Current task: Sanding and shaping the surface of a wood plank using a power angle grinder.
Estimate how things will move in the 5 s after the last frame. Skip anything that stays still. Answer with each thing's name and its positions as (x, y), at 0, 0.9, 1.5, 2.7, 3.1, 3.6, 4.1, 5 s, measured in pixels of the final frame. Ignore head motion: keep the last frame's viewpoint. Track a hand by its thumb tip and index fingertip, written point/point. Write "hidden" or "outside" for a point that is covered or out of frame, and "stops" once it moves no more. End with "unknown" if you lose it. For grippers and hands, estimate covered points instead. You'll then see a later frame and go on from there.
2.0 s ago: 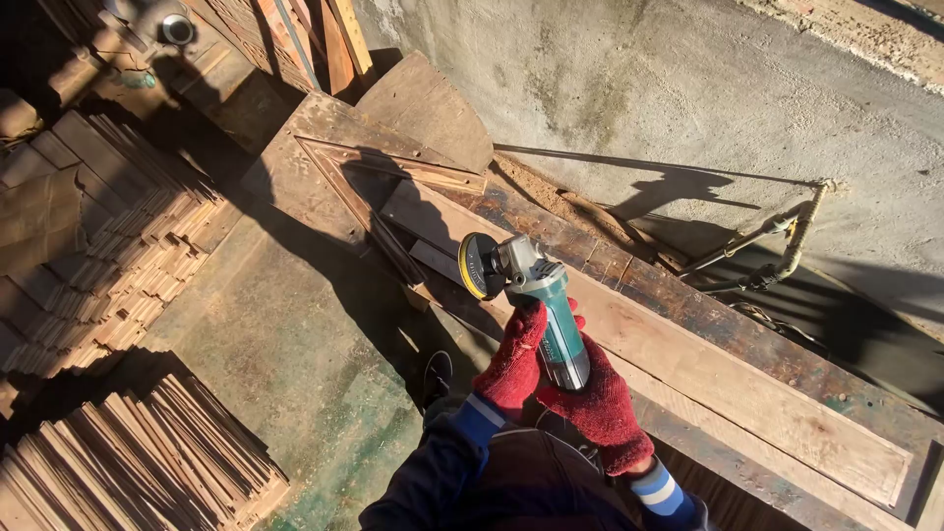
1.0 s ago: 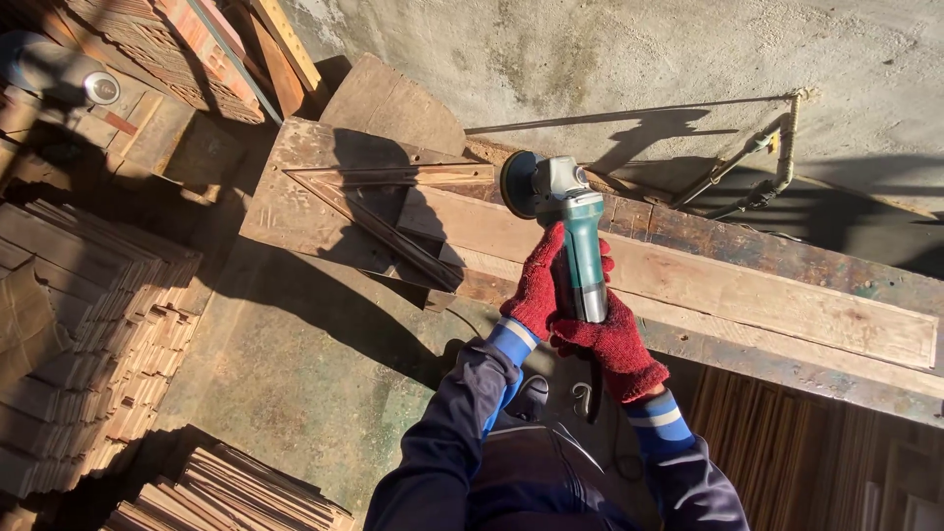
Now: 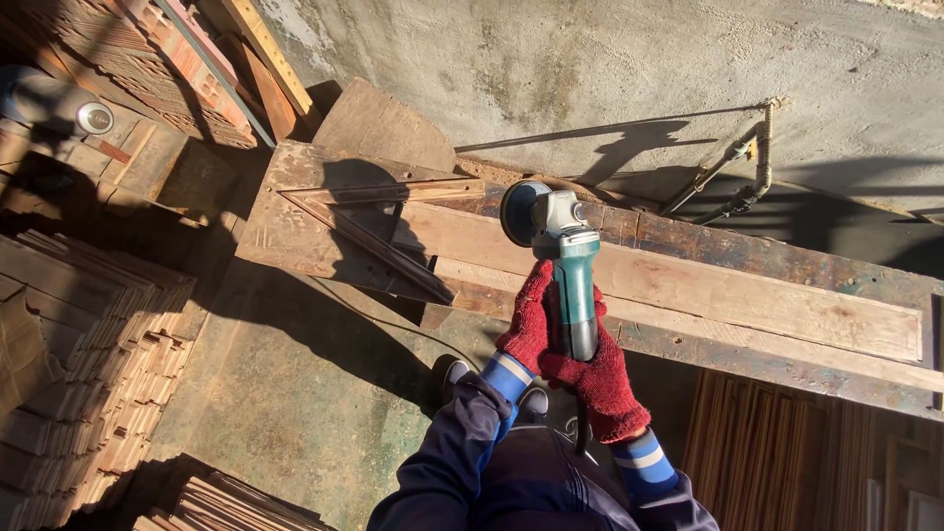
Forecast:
teal and silver angle grinder: (569, 263) (586, 251) (561, 258) (487, 243) (459, 232) (428, 226) (496, 239) (699, 297)
left hand: (543, 262)/(583, 271) (640, 292)/(609, 276) (596, 301)/(578, 288) (493, 288)/(488, 277) (471, 279)/(465, 268) (448, 271)/(442, 259) (515, 287)/(503, 271) (718, 357)/(690, 330)
right hand: (518, 360)/(555, 336) (567, 340)/(605, 316) (537, 340)/(560, 323) (461, 313)/(472, 305) (438, 302)/(447, 295) (440, 304)/(448, 302) (477, 311)/(483, 304) (645, 352)/(672, 350)

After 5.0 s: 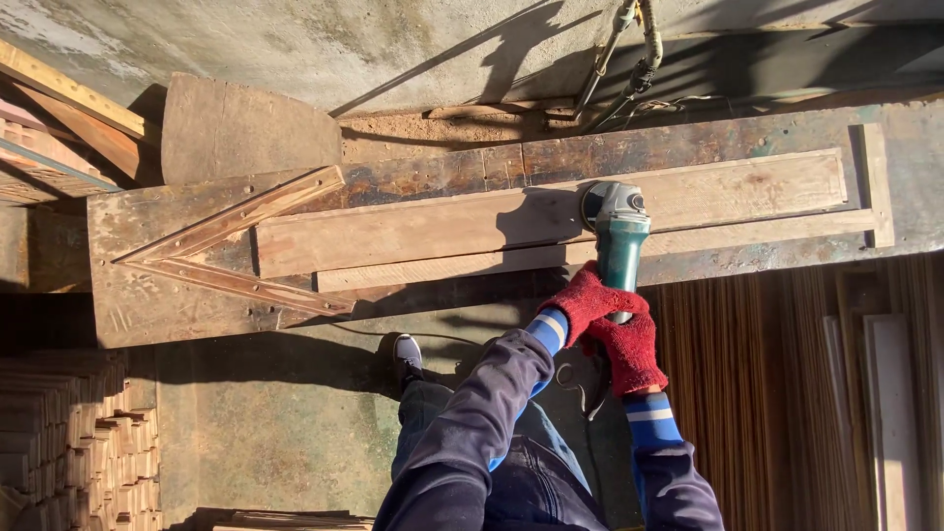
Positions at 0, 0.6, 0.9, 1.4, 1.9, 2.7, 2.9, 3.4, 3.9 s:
teal and silver angle grinder: (619, 240) (541, 256) (463, 267) (374, 279) (296, 286) (291, 262) (288, 265) (308, 250) (326, 245)
left hand: (650, 310)/(620, 277) (573, 326)/(550, 293) (501, 332)/(485, 305) (416, 332)/(405, 306) (336, 329)/(333, 308) (332, 293)/(332, 278) (331, 294)/(327, 279) (349, 288)/(342, 270) (371, 292)/(361, 269)
right hand: (578, 320)/(608, 304) (515, 342)/(535, 325) (458, 358)/(470, 343) (387, 367)/(393, 355) (313, 374)/(343, 349) (328, 340)/(344, 339) (327, 339)/(343, 331) (335, 337)/(347, 311) (343, 334)/(358, 308)

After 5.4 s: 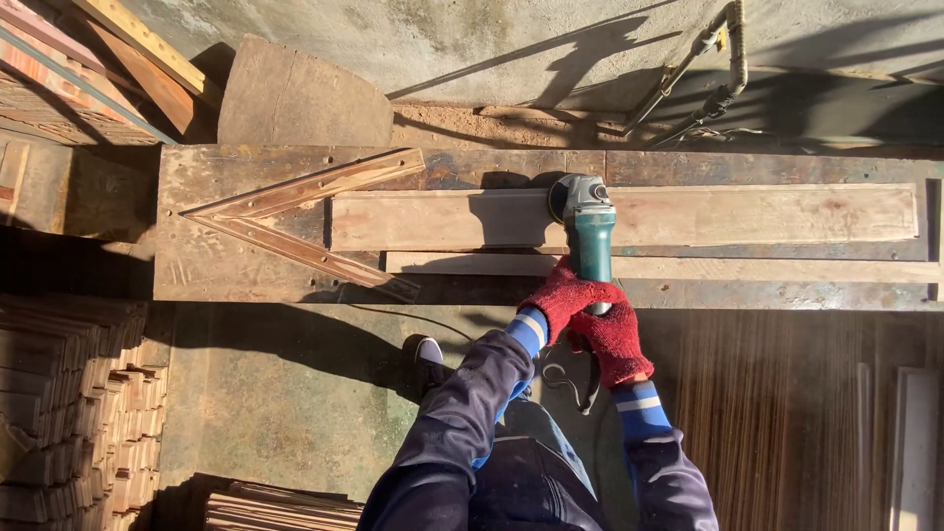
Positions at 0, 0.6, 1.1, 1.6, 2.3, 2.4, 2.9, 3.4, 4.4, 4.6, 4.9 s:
teal and silver angle grinder: (592, 232) (657, 244) (561, 244) (469, 251) (367, 266) (366, 266) (452, 259) (608, 255) (583, 264) (538, 265) (463, 267)
left hand: (624, 297)/(597, 267) (688, 312)/(654, 280) (590, 310)/(565, 280) (501, 314)/(483, 284) (413, 319)/(400, 293) (408, 321)/(397, 298) (493, 314)/(471, 288) (634, 321)/(608, 288) (621, 331)/(592, 301) (575, 331)/(550, 303) (506, 329)/(486, 297)
right hand: (561, 313)/(581, 292) (612, 329)/(634, 309) (539, 330)/(556, 311) (463, 340)/(477, 320) (377, 348)/(391, 345) (374, 350)/(390, 344) (445, 344)/(458, 332) (570, 341)/(594, 320) (565, 349)/(585, 325) (527, 351)/(545, 327) (465, 357)/(480, 334)

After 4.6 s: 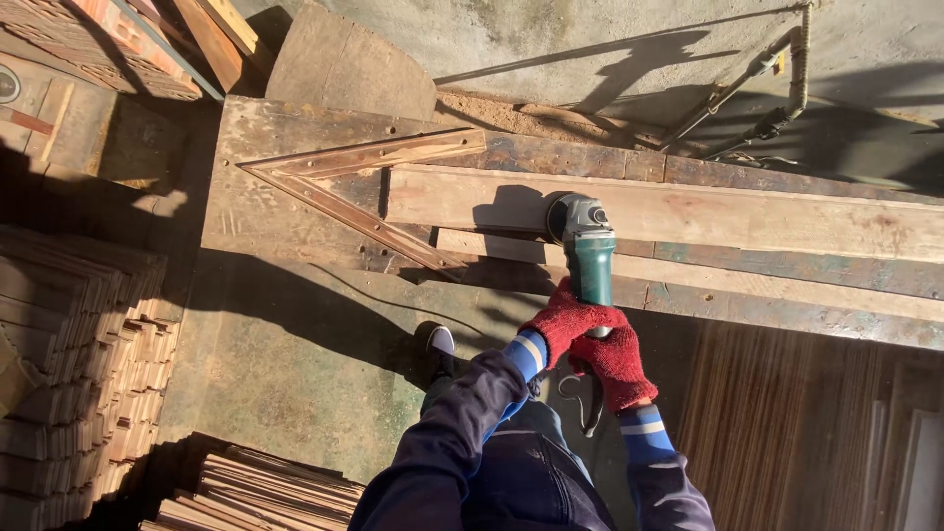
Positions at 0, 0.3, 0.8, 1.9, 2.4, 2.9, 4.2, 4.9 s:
teal and silver angle grinder: (590, 252) (515, 245) (423, 238) (433, 230) (422, 231) (436, 210) (427, 198) (518, 211)
left hand: (625, 319)/(596, 292) (556, 309)/(533, 279) (461, 292)/(446, 268) (479, 267)/(457, 255) (469, 259)/(444, 248) (482, 256)/(464, 238) (477, 237)/(449, 223) (558, 265)/(533, 244)
right hand: (569, 337)/(586, 317) (507, 335)/(521, 315) (439, 330)/(445, 325) (453, 316)/(465, 291) (446, 311)/(455, 287) (449, 299)/(460, 284) (444, 284)/(458, 255) (519, 300)/(534, 274)

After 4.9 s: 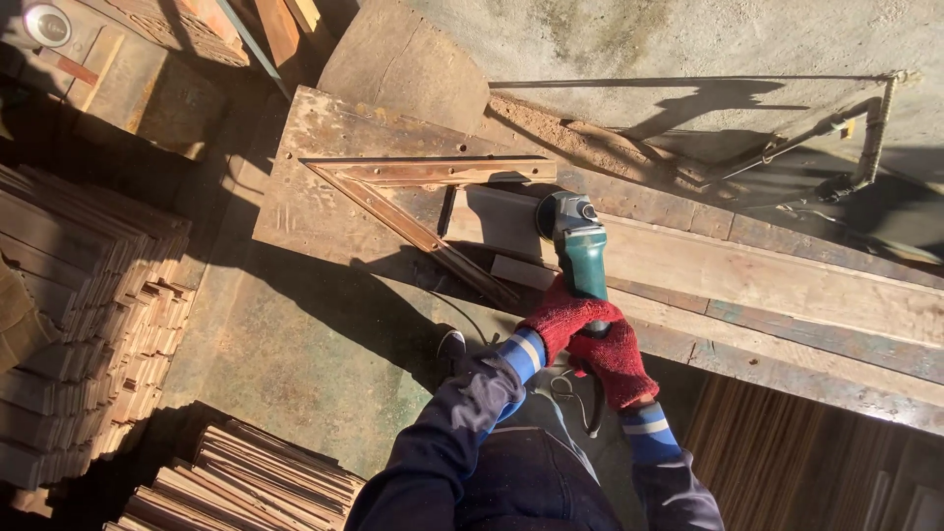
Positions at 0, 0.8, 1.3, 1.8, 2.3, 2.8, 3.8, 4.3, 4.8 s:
teal and silver angle grinder: (581, 248) (735, 291) (659, 276) (563, 250) (507, 242) (638, 275) (511, 238) (523, 239) (532, 252)
left hand: (621, 313)/(590, 282) (749, 359)/(717, 322) (690, 348)/(657, 311) (591, 318)/(569, 286) (552, 301)/(516, 269) (666, 348)/(638, 313) (553, 294)/(514, 264) (567, 303)/(531, 269) (575, 313)/(538, 281)
right hand: (568, 337)/(584, 311) (688, 363)/(705, 353) (618, 353)/(634, 340) (538, 339)/(554, 317) (499, 335)/(520, 305) (592, 360)/(607, 335) (502, 327)/(516, 306) (508, 329)/(530, 304) (524, 337)/(548, 309)

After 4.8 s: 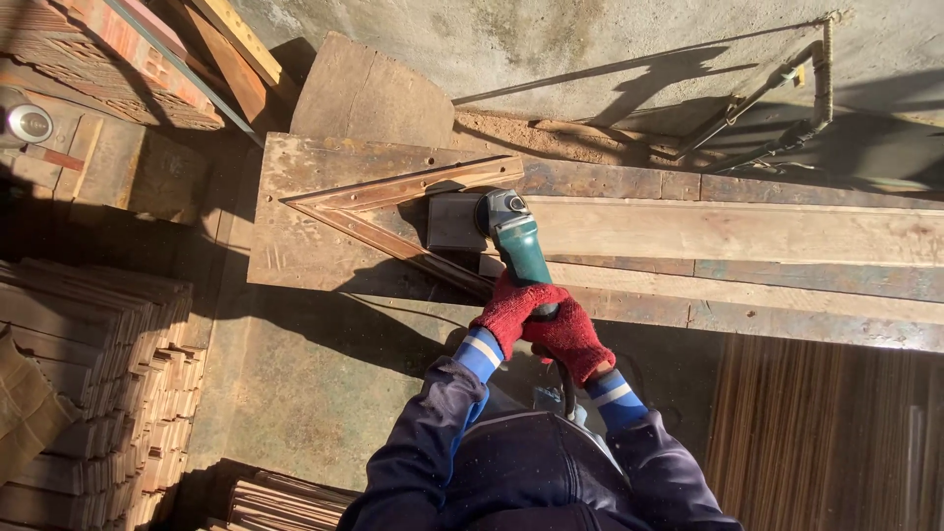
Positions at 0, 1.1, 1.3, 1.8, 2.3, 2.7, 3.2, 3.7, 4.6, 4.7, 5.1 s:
teal and silver angle grinder: (515, 240) (673, 242) (680, 246) (563, 231) (461, 237) (538, 236) (700, 250) (821, 266) (727, 264) (709, 263) (619, 258)
left hand: (565, 290)/(528, 268) (699, 308)/(667, 277) (705, 312)/(674, 280) (603, 288)/(574, 267) (522, 278)/(480, 263) (585, 287)/(549, 262) (738, 314)/(696, 284) (845, 333)/(799, 300) (766, 326)/(725, 300) (760, 329)/(714, 300) (667, 319)/(633, 294)
right hand: (522, 322)/(541, 293) (635, 328)/(651, 313) (647, 326)/(663, 310) (548, 320)/(565, 294) (470, 323)/(485, 295) (538, 323)/(552, 297) (677, 334)/(690, 315) (784, 335)/(795, 320) (705, 349)/(721, 327) (691, 350)/(705, 328) (616, 348)/(626, 324)

